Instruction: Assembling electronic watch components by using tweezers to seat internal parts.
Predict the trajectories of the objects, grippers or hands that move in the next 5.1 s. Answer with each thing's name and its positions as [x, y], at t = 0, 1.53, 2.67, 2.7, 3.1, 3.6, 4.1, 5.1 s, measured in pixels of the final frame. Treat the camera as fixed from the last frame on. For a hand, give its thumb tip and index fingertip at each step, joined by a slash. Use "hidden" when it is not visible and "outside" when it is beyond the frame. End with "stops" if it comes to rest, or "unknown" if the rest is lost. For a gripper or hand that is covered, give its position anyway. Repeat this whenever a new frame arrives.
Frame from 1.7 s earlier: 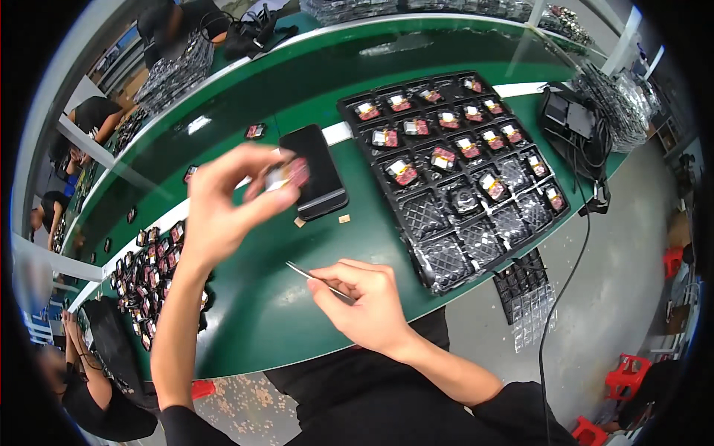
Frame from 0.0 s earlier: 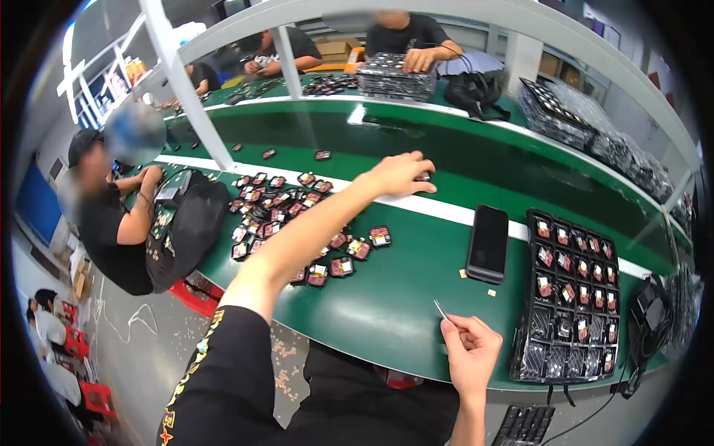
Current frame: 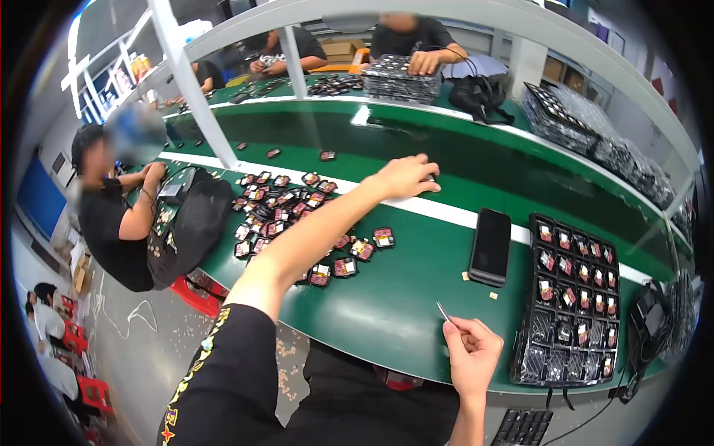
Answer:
metal tweezers: [446, 317] [449, 319] [451, 316] [451, 316] [456, 317] [466, 313] [471, 312] [453, 331]
open watch case with red circuit board: [273, 153] [273, 153] [259, 149] [262, 149] [287, 151] [397, 218] [438, 326] [416, 338]
open watch case with red circuit board: [428, 178] [364, 215] stops
left hand: [438, 190]/[434, 175] [377, 177]/[371, 171] [263, 152]/[259, 145] [262, 152]/[258, 147] [282, 152]/[278, 141] [383, 225]/[391, 206] [418, 336]/[441, 314] [405, 335]/[426, 307]
right hand: [447, 325]/[449, 320] [448, 326]/[452, 321] [451, 325]/[454, 322] [451, 324]/[454, 321] [457, 326]/[458, 323] [470, 321]/[469, 317] [475, 323]/[471, 320] [452, 334]/[453, 326]

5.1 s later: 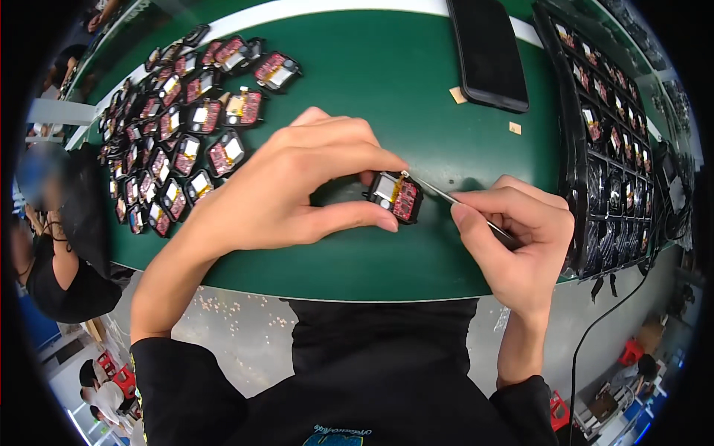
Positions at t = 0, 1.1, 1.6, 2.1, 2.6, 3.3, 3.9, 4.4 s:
metal tweezers: [460, 205] [441, 208] [444, 210] [447, 211] [437, 206] [449, 217] [446, 220] [445, 220]
left hand: [378, 232]/[400, 170] [374, 240]/[381, 163] [361, 250]/[375, 165] [367, 257]/[378, 168] [367, 247]/[382, 165] [371, 258]/[381, 170] [372, 253]/[378, 177] [372, 251]/[381, 180]
right hand: [459, 210]/[459, 197] [446, 214]/[443, 188] [447, 217]/[440, 193] [448, 219]/[443, 195] [445, 215]/[439, 190] [452, 219]/[444, 201] [446, 222]/[437, 206] [447, 223]/[438, 205]

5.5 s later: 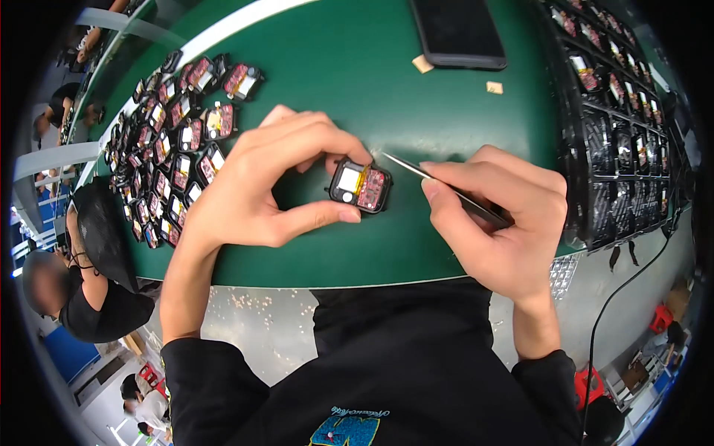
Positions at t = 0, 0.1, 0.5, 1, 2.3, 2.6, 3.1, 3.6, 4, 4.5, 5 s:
metal tweezers: [437, 184] [445, 176] [435, 167] [414, 149] [440, 173] [459, 155] [462, 150] [456, 158] [441, 180] stops
open watch case with red circuit board: [242, 80] [242, 80] [242, 80] [242, 80] [247, 85] [322, 127] [337, 121] [356, 139] [363, 167] stops
open watch case with red circuit board: [359, 185] [358, 182] [338, 183] [635, 162] [647, 151] [647, 151] [647, 151] [647, 151] hidden hidden hidden
left hand: [345, 224]/[358, 161] [346, 220]/[358, 154] [343, 217]/[344, 159] [638, 200]/[656, 161] [275, 107]/[275, 67] [337, 151]/[360, 112] [354, 151]/[326, 91] [349, 170]/[353, 110] [361, 206]/[374, 141] [361, 207]/[373, 136] [358, 199]/[369, 131]
right hand: [432, 195]/[432, 182] [442, 174]/[438, 156] [430, 168]/[431, 150] [419, 167]/[416, 157] [433, 172]/[432, 155] [452, 154]/[454, 140] [455, 152]/[458, 138] [452, 160]/[457, 145] [439, 182]/[431, 165] [434, 176]/[425, 158] [436, 175]/[426, 154]

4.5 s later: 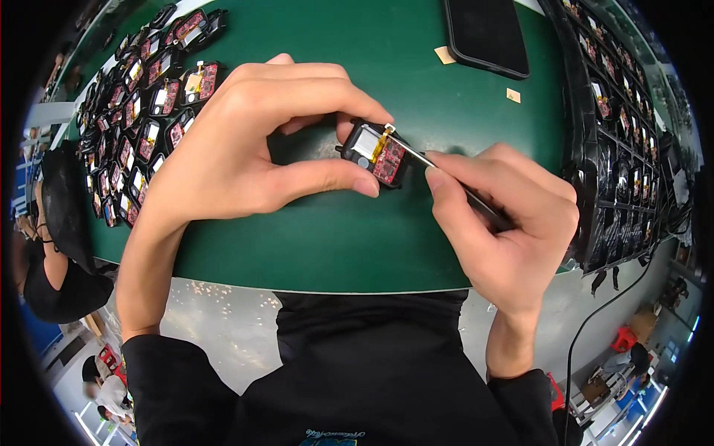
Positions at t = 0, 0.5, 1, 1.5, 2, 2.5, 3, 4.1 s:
metal tweezers: [444, 178] [445, 178] [443, 179] [443, 184] [449, 179] [443, 188] [441, 186] [433, 196]
open watch case with red circuit board: [376, 153] [381, 151] [368, 165] [367, 169] [366, 166] [375, 163] [374, 161] [424, 156]
left hand: [352, 201]/[378, 122] [350, 192]/[376, 115] [337, 211]/[367, 129] [339, 209]/[369, 131] [341, 210]/[371, 131] [338, 219]/[361, 125] [340, 227]/[367, 129] [353, 185]/[371, 122]
right hand: [440, 177]/[435, 155] [442, 176]/[439, 151] [445, 184]/[434, 159] [441, 186]/[434, 162] [454, 186]/[448, 162] [446, 193]/[440, 167] [445, 192]/[438, 170] [433, 198]/[426, 181]

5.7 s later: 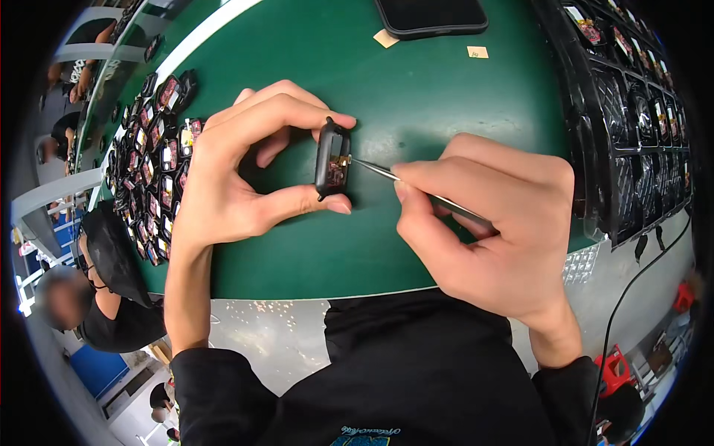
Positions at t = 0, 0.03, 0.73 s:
metal tweezers: [415, 187] [415, 188] [371, 174]
right hand: [420, 188]/[406, 177] [420, 189]/[405, 179] [414, 204]/[400, 190]

